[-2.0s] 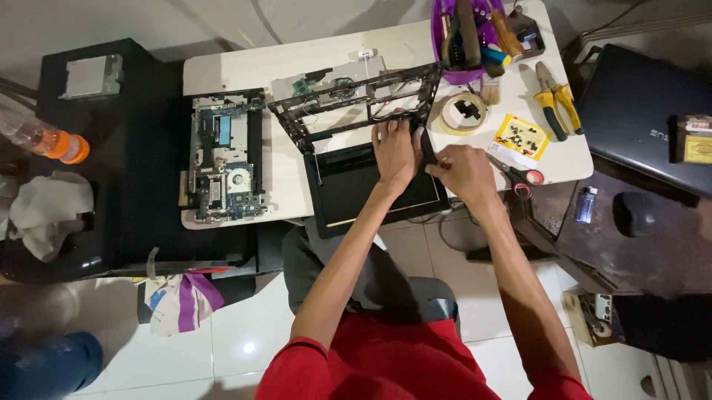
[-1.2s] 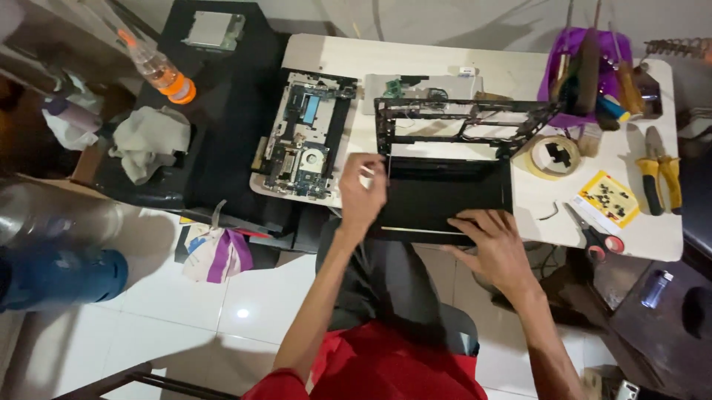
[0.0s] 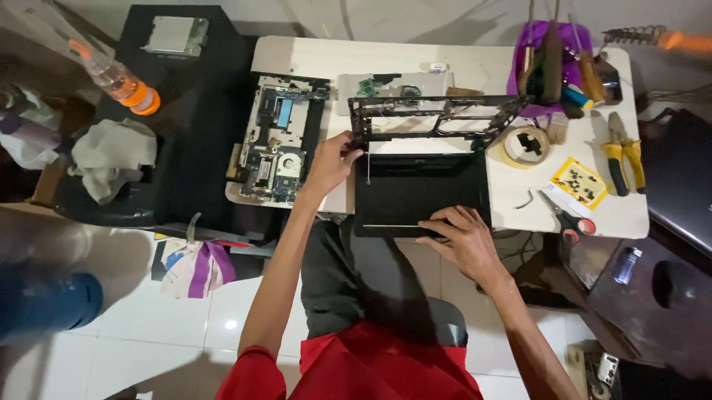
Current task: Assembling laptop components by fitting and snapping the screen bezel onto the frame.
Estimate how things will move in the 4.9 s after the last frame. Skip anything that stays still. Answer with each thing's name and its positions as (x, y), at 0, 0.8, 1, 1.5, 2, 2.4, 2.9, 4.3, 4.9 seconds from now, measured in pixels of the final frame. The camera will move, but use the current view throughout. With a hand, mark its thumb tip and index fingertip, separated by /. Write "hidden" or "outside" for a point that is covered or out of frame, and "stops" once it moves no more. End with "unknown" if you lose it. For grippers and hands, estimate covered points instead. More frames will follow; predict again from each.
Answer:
right hand: (421, 237)/(420, 226) (394, 205)/(396, 189) (383, 169)/(385, 154) (374, 112)/(367, 82) (370, 100)/(369, 99) (363, 189)/(370, 177) (372, 234)/(373, 222) (364, 233)/(369, 218) (466, 159)/(476, 154)

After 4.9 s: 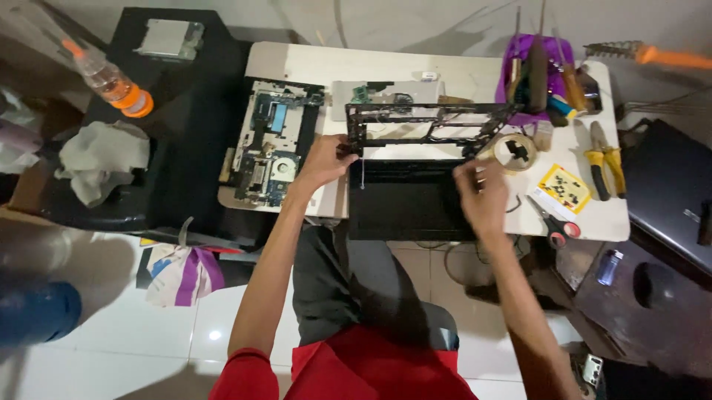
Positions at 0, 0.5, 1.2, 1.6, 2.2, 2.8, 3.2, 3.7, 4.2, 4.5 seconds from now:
left hand: (356, 157)/(352, 151) (358, 159)/(355, 152) (361, 169)/(361, 161) (447, 177)/(449, 159) stops
right hand: (459, 169)/(469, 164) (481, 169)/(478, 162) (472, 176)/(474, 155) (465, 179)/(481, 171) (473, 177)/(482, 173) (475, 174)/(479, 168) (473, 180)/(482, 171) (478, 211)/(486, 199) (476, 224)/(487, 214) (474, 224)/(483, 214)

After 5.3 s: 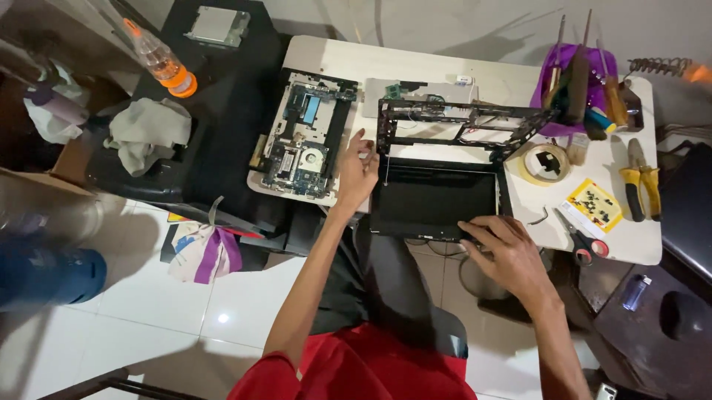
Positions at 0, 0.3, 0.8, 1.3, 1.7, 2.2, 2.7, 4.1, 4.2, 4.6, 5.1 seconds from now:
left hand: (374, 158)/(362, 130) (379, 152)/(380, 140) (381, 153)/(378, 146) (384, 153)/(371, 152) (385, 148)/(374, 152) (384, 146)/(368, 152) (382, 147)/(369, 150) (373, 159)/(380, 143) (372, 161)/(380, 135) (372, 162)/(378, 138) (380, 157)/(382, 143)
right hand: (466, 242)/(461, 229) (467, 232)/(461, 216) (472, 225)/(464, 211) (457, 232)/(456, 217) (461, 213)/(461, 195) (460, 215)/(448, 203) (423, 181)/(426, 170) (417, 161)/(419, 153) stops

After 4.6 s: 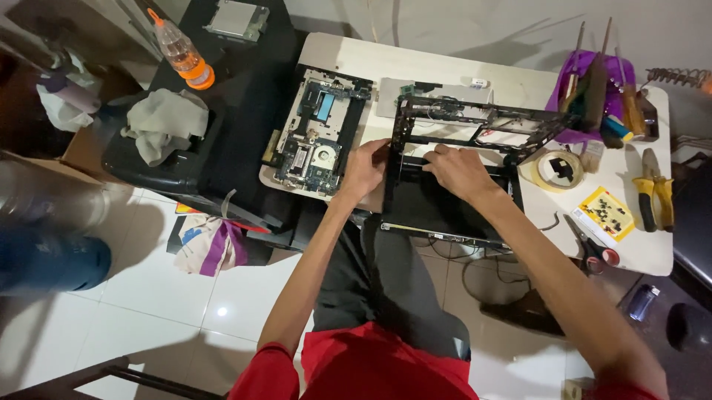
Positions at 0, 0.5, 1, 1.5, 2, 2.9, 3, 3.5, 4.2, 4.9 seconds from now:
left hand: (383, 163)/(390, 140) (391, 159)/(394, 145) (395, 151)/(390, 139) (400, 149)/(391, 141) (400, 149)/(390, 141) (455, 181)/(462, 172) (500, 193)/(506, 172) (504, 196)/(510, 172) (486, 189)/(499, 177) (494, 194)/(504, 170)
right hand: (428, 166)/(430, 160) (427, 165)/(429, 158) (428, 165)/(431, 155) (426, 167)/(431, 154) (427, 166)/(429, 157) (516, 201)/(535, 197) (517, 202)/(532, 200) (521, 201)/(531, 200) (521, 201)/(529, 198) (519, 198)/(527, 190)

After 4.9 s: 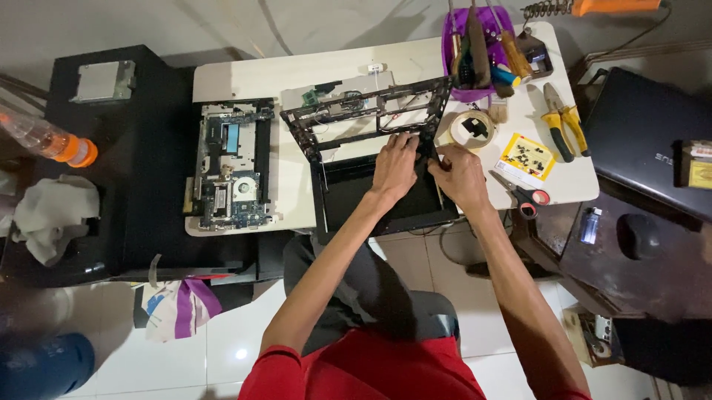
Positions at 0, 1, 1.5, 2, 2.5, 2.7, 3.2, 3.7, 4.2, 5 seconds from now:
left hand: (414, 164)/(415, 138) (420, 153)/(418, 144) (420, 151)/(417, 142) (416, 153)/(416, 145) (415, 153)/(415, 142) (415, 154)/(413, 144) (417, 151)/(418, 141) (444, 244)/(441, 254) (435, 226)/(425, 220) (434, 224)/(433, 227)
right hand: (431, 162)/(437, 152) (429, 164)/(435, 150) (450, 194)/(448, 185) (454, 208)/(449, 220) (454, 208)/(451, 223) (454, 208)/(451, 223) stops

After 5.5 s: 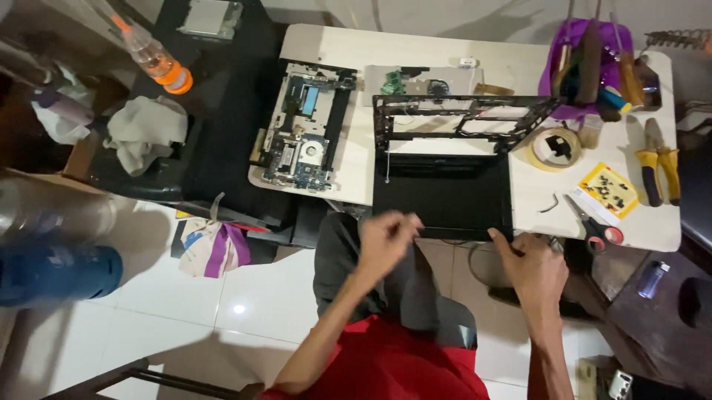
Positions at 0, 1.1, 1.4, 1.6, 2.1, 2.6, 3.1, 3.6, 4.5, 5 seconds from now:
left hand: (418, 219)/(417, 233) (376, 154)/(379, 141) (376, 152)/(380, 142) (380, 152)/(380, 142) (372, 154)/(378, 140) stops
right hand: (495, 232)/(516, 257) (384, 152)/(392, 144) (386, 150)/(392, 144) (387, 150)/(392, 144) (387, 149)/(394, 144) (388, 147)/(394, 143) (390, 152)/(391, 150) (386, 155)/(389, 153) (388, 163)/(394, 143) (390, 152)/(392, 145)

